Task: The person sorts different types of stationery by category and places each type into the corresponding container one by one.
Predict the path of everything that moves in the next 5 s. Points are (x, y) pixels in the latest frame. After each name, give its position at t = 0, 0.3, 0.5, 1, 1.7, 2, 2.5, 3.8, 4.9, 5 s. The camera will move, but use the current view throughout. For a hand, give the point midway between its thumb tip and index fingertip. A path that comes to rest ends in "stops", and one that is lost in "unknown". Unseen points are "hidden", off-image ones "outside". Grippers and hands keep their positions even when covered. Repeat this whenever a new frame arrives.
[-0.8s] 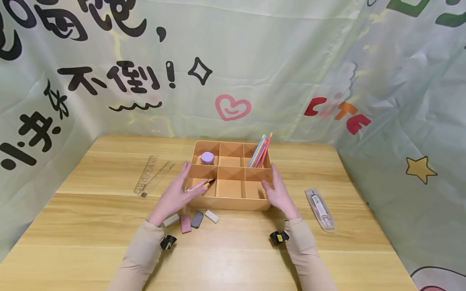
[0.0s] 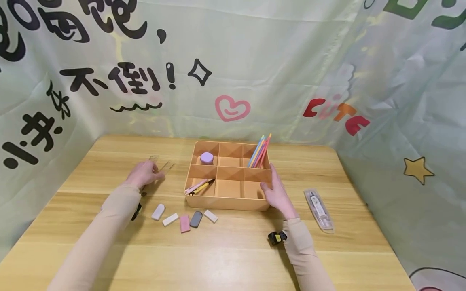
clear plastic ruler with dark logo: (159, 175) (160, 175) (159, 175) (159, 175) (157, 172) (164, 164) (176, 140) (215, 140) (223, 154) (224, 154)
left hand: (163, 174) (161, 175) (161, 176) (162, 176) (160, 165) (164, 155) (173, 137) (213, 139) (221, 150) (222, 151)

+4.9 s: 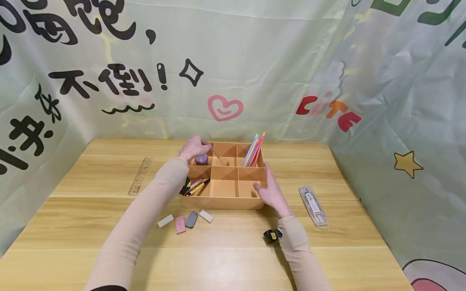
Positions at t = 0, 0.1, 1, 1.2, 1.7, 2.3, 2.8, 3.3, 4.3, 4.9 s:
clear patterned ruler: (140, 176) (140, 176) (140, 176) (140, 176) (134, 170) (135, 171) (140, 172) (142, 172) (137, 163) (165, 149)
left hand: (215, 149) (216, 150) (164, 157) (147, 172) (135, 185) (135, 189) (135, 190) (135, 187) (128, 172) (152, 154)

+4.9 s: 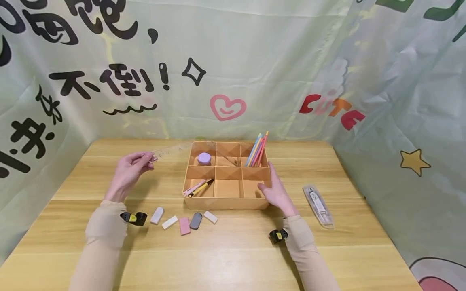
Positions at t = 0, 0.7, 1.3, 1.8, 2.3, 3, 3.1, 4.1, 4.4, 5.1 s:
clear patterned ruler: (171, 150) (207, 148) (217, 152) stops
left hand: (155, 155) (194, 144) (208, 144) (212, 145) (212, 149) (191, 160) (192, 164) (199, 177) (200, 177) unknown

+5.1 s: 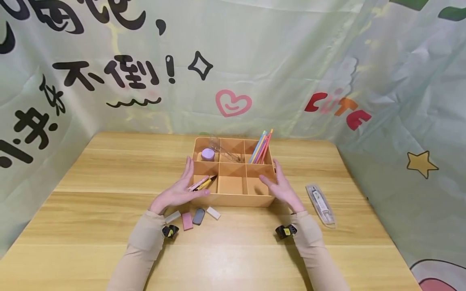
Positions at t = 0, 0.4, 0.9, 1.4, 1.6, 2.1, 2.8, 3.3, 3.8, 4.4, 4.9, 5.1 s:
clear plastic compass case: (321, 205) (321, 205) (321, 205) (320, 204) (320, 204) (316, 193) (307, 169) (293, 162) (274, 173) (263, 181) (259, 183) (258, 184)
right hand: (273, 167) (285, 164) (309, 172) (314, 189) (314, 191) (312, 180) (310, 157) (293, 159) (277, 175) (262, 184) stops

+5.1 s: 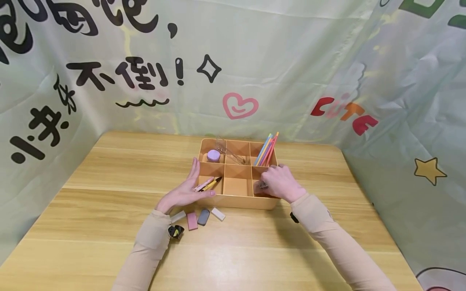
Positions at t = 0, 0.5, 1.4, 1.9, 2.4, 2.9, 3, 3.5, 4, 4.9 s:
pale lavender rounded eraser: hidden hidden hidden hidden hidden (166, 209) (166, 209) (166, 209) (165, 208) (184, 176)
right hand: (267, 189) (261, 188) (285, 169) (280, 175) (281, 179) stops

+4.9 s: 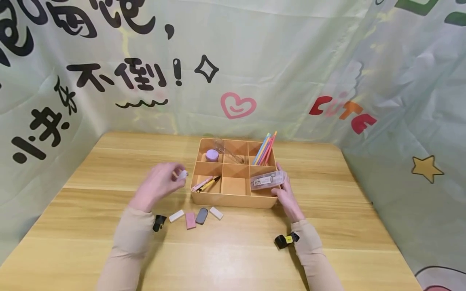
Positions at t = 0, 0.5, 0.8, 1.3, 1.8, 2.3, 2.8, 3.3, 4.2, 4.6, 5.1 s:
pale lavender rounded eraser: (182, 175) (231, 170) (239, 173) hidden hidden hidden hidden hidden (230, 186) stops
left hand: (188, 178) (232, 174) (240, 174) (242, 176) (242, 180) (242, 182) (243, 182) (247, 190) (177, 201) (179, 215) (180, 217)

